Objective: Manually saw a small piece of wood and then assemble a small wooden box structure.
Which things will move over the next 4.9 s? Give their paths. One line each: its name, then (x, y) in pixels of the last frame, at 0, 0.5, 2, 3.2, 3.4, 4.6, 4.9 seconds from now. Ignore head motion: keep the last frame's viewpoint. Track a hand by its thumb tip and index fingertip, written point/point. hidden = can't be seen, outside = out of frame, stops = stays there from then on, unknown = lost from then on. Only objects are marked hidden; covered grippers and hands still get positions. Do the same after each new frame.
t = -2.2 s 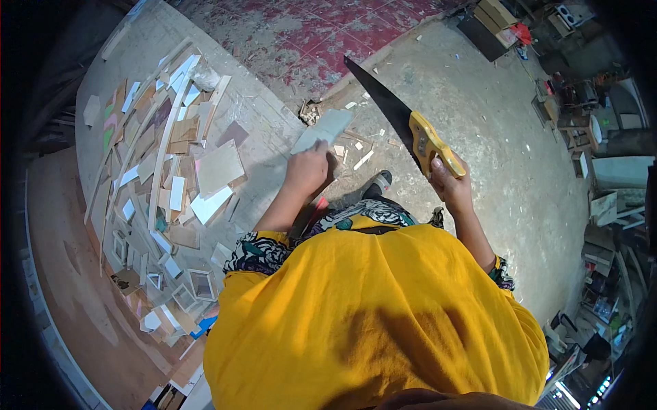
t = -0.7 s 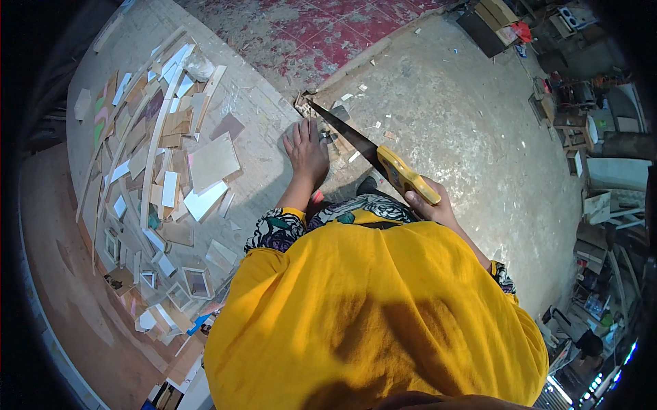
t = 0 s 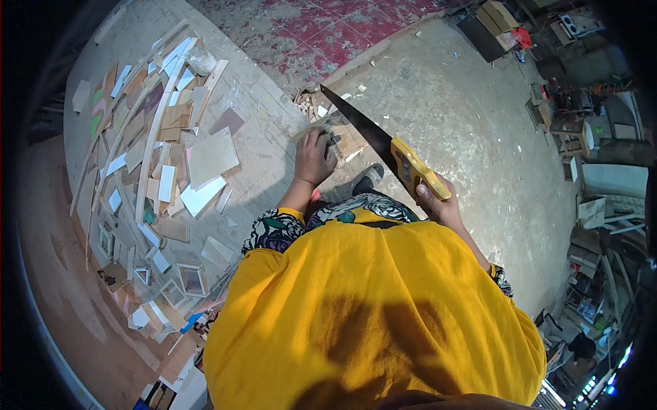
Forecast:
hand saw with yellow handle: (388, 147) (383, 155) (399, 142) (370, 171) (371, 171) (372, 176) (378, 174)
left hand: (332, 153)/(330, 139) (328, 146)/(321, 125) (329, 160)/(318, 131) (320, 150)/(298, 122) (322, 144)/(301, 117) stops
right hand: (420, 186)/(415, 182) (414, 195)/(410, 189) (426, 185)/(425, 184) (399, 215)/(401, 211) (400, 217)/(404, 215) (403, 224)/(409, 219) (409, 223)/(418, 220)

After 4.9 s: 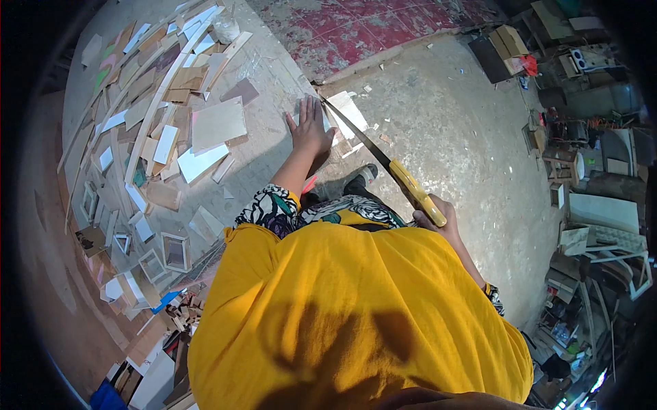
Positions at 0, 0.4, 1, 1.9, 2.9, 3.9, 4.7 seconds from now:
hand saw with yellow handle: (386, 163) (377, 175) (385, 171) (351, 177) (349, 171) (346, 175) (343, 165)
small plywood panel: (336, 118) (337, 116) (330, 118) (307, 127) (307, 126) (312, 134) (314, 133)
left hand: (332, 129)/(315, 101) (331, 131)/(314, 101) (326, 143)/(307, 108) (317, 149)/(298, 120) (312, 151)/(293, 123) (318, 158)/(304, 130) (307, 155)/(295, 143)
right hand: (412, 214)/(420, 212) (397, 223)/(402, 227) (405, 217)/(406, 222) (375, 229)/(381, 224) (373, 216)/(378, 215) (366, 224)/(369, 218) (367, 218)/(372, 215)

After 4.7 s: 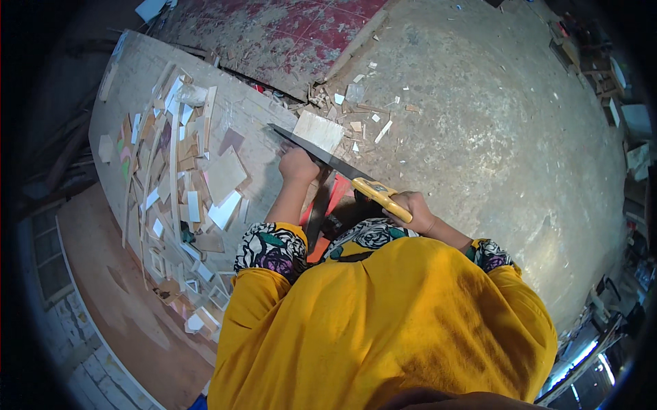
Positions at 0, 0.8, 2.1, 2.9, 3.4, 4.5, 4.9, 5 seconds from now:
hand saw with yellow handle: (344, 169) (317, 157) (340, 165) (333, 161) (347, 166) stops
right hand: (384, 215)/(390, 209) (361, 199)/(367, 195) (380, 204)/(384, 200) (376, 204)/(380, 198) (389, 206)/(393, 202) (390, 201)/(394, 198) stops

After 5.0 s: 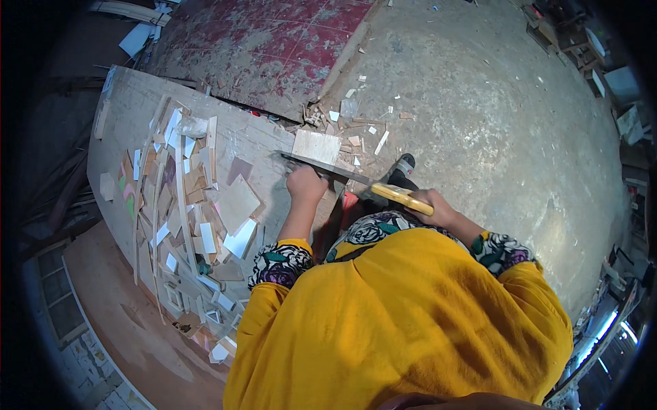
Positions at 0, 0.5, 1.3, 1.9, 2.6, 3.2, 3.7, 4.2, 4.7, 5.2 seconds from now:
hand saw with yellow handle: (360, 179) (371, 183) (347, 180) (373, 182) (346, 177) (339, 174) (345, 172) (334, 172) (345, 175) (333, 171)
right hand: (404, 209)/(404, 204) (414, 212)/(414, 208) (402, 211)/(403, 205) (421, 210)/(423, 206) (403, 208)/(403, 202) (395, 203)/(397, 197) (401, 199)/(402, 194) (395, 202)/(394, 194) (405, 201)/(402, 195) (393, 198)/(389, 190)

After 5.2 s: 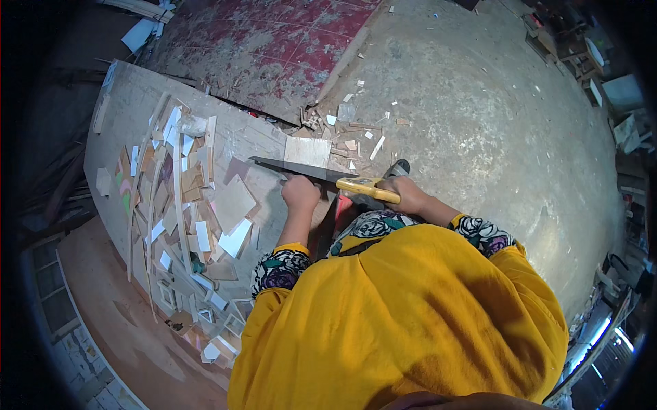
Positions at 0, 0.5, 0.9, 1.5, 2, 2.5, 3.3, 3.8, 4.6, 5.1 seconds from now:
hand saw with yellow handle: (328, 175) (339, 174) (340, 180) (330, 177) (326, 175) (344, 186) (326, 142) (239, 163) (242, 164) (251, 164)
small plywood panel: (305, 165) (305, 166) (306, 165) (301, 165) (301, 166) (310, 188) (299, 206) (275, 230) (288, 211) (282, 240)
plywood offcut with dark patch: hidden hidden hidden hidden hidden (308, 158) (308, 158) (308, 158) (295, 145) (254, 142)
left hand: (319, 188)/(300, 185) (319, 185)/(295, 175) (316, 186)/(296, 179) (315, 187)/(290, 176) (315, 186)/(297, 184) (328, 196)/(298, 180) (314, 206)/(274, 185) (240, 254)/(257, 202) (314, 207)/(268, 198) (260, 266)/(264, 220)
right hand: (387, 203)/(383, 195) (393, 197)/(392, 193) (399, 207)/(398, 201) (389, 203)/(386, 198) (385, 199)/(382, 193) (396, 212)/(395, 208) (356, 169)/(363, 164) (290, 184)/(272, 179) (298, 149)/(285, 136) (297, 186)/(292, 182)

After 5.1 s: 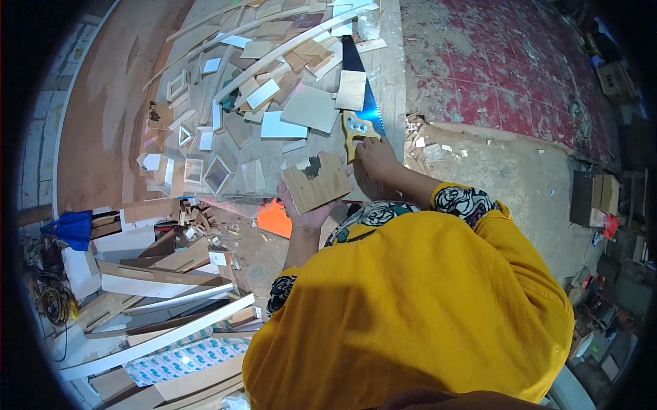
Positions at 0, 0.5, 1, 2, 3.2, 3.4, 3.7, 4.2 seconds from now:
hand saw with yellow handle: (359, 105) (370, 104) (394, 165) (377, 216) (381, 214) (377, 193) (376, 179) (375, 169)
small plywood panel: (317, 181) (332, 169) (354, 182) (360, 180) (365, 185) (366, 184) (366, 181) (364, 177)
left hand: (281, 175)/(323, 153) (347, 192)/(316, 144) (360, 203)/(350, 157) (366, 191)/(369, 160) (368, 199)/(368, 160) (369, 200)/(368, 161) (371, 200)/(370, 160) (370, 193)/(367, 157)
right hand: (361, 158)/(362, 151) (374, 155)/(371, 135) (408, 222)/(410, 217) (368, 270)/(376, 273) (379, 261)/(384, 265) (377, 246)/(378, 246) (378, 234)/(379, 235) (375, 226)/(377, 223)

